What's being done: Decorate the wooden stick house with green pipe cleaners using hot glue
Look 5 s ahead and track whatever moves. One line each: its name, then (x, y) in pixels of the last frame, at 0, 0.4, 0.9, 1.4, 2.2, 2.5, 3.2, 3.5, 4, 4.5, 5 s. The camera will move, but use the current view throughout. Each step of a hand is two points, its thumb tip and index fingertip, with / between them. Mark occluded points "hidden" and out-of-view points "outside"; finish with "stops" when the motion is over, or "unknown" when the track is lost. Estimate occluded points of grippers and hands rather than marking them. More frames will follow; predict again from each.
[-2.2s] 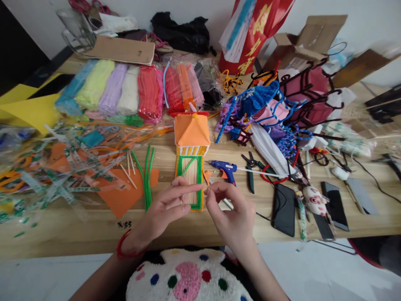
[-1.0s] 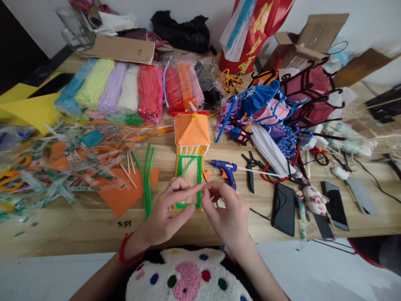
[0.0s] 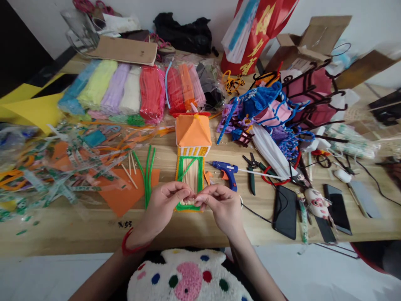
left hand: (190, 191)/(192, 197) (192, 194)/(186, 196) (184, 161)/(185, 162) (186, 165)/(180, 169) (184, 166)/(181, 165) (187, 170)/(179, 169) (186, 167)/(189, 164) (188, 169)/(188, 157) (190, 173)/(189, 158) (190, 171)/(187, 155) (189, 173)/(189, 158)
right hand: (197, 195)/(201, 198) (202, 190)/(202, 192) (195, 162)/(192, 167) (184, 175)/(191, 175) (189, 174)/(187, 170) (187, 176)/(192, 175) (191, 171)/(191, 169) (192, 170)/(191, 168) (194, 172)/(192, 172) (196, 172)/(194, 174) (195, 174)/(189, 169)

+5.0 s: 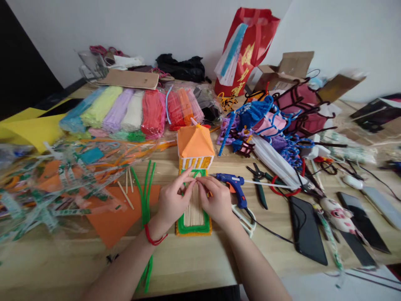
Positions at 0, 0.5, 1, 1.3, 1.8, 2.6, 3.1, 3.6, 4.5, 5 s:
left hand: (194, 185)/(193, 168) (195, 187)/(196, 172) (193, 180)/(191, 168) (193, 181)/(194, 171) (193, 182)/(195, 174) (196, 182)/(197, 177) (190, 179)/(193, 175) (181, 174)/(181, 181) (190, 186)/(196, 182) (190, 186)/(193, 184)
right hand: (200, 186)/(194, 181) (200, 187)/(196, 185) (205, 182)/(202, 180) (194, 186)/(198, 186) (195, 188)/(197, 193) (200, 183)/(199, 186) (200, 183)/(198, 185) (201, 184)/(197, 179) (198, 186)/(194, 185) (197, 186)/(197, 186)

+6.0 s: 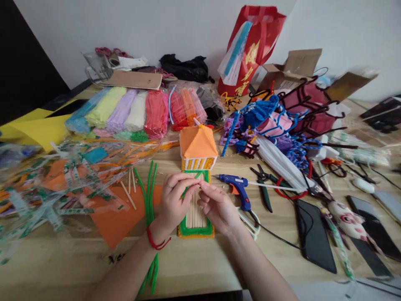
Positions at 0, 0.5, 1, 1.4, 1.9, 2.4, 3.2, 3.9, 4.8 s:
left hand: (195, 185)/(198, 182) (194, 185)/(199, 184) (185, 178)/(186, 179) (181, 180)/(182, 180) (176, 168)/(180, 172) (181, 174)/(183, 169) (183, 175)/(183, 175) (190, 181)/(185, 182) (193, 183)/(197, 182)
right hand: (202, 186)/(199, 184) (202, 187)/(198, 186) (199, 194)/(195, 179) (201, 207)/(193, 176) (222, 186)/(220, 192) (224, 182)/(221, 193) (215, 180)/(213, 192) (214, 180)/(211, 191) (201, 187)/(201, 188)

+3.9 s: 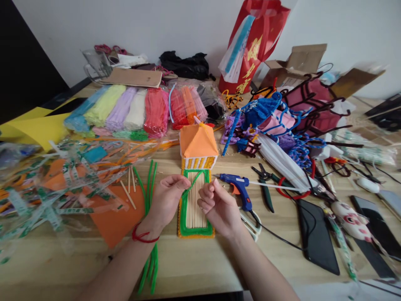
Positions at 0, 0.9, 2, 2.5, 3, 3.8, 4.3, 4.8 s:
left hand: (189, 180)/(184, 182) (193, 183)/(197, 182) (196, 186)/(201, 184) (198, 187)/(204, 186) (198, 187)/(203, 190) (197, 187)/(202, 190) (196, 186)/(201, 187) (191, 182)/(189, 182)
right hand: (214, 180)/(212, 192) (200, 187)/(200, 188) (203, 186)/(202, 191) (202, 187)/(200, 190) (204, 187)/(205, 195) (202, 187)/(204, 194) (203, 188)/(205, 194) (193, 193)/(196, 193)

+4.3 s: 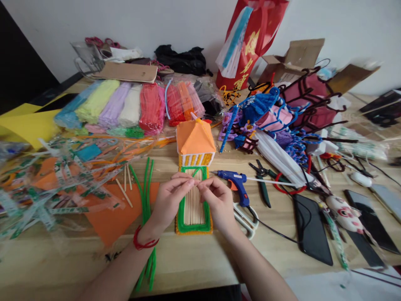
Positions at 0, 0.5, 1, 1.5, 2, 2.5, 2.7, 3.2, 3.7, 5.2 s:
blue hot glue gun: (236, 179) (236, 179) (236, 179) (236, 179) (234, 178) (234, 178) (234, 178) (239, 174) (243, 174) (249, 175)
left hand: (193, 183)/(198, 184) (188, 179)/(186, 179) (184, 174)/(183, 174) (183, 175)/(180, 183) (185, 175)/(186, 178) (182, 176)/(183, 172) (183, 176)/(183, 172) (188, 182)/(189, 183) (185, 177)/(185, 178) (194, 185)/(186, 181)
right hand: (200, 184)/(202, 191) (190, 190)/(193, 190) (198, 189)/(201, 192) (257, 183)/(261, 188) (234, 184)/(243, 187) (231, 183)/(243, 185) (231, 183)/(242, 186) (233, 181)/(240, 187) (236, 181)/(241, 189) (237, 184)/(241, 185)

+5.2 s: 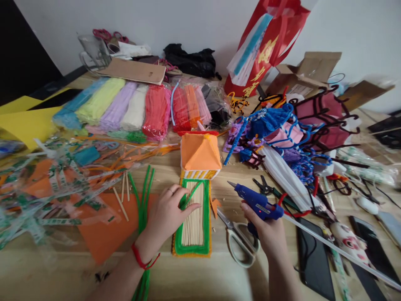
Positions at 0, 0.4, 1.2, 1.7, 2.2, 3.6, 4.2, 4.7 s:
blue hot glue gun: (258, 203) (239, 199) (211, 190) (210, 188) (211, 189) (224, 187) (219, 187) (210, 190)
short green pipe cleaner: (193, 191) (198, 189) (185, 194) (185, 195) (186, 195) (199, 194) (204, 199) (202, 201)
left hand: (196, 203)/(188, 197) (191, 203)/(198, 196) (185, 199)/(180, 201) (186, 199)/(181, 206) (188, 199)/(181, 208) (199, 213)/(204, 205) (203, 219)/(211, 213) (203, 218)/(206, 220)
right hand: (242, 207)/(245, 205) (229, 203)/(227, 198) (204, 195)/(206, 197) (203, 193)/(205, 197) (204, 194)/(205, 198) (215, 192)/(218, 198) (212, 193)/(216, 201) (208, 196)/(213, 200)

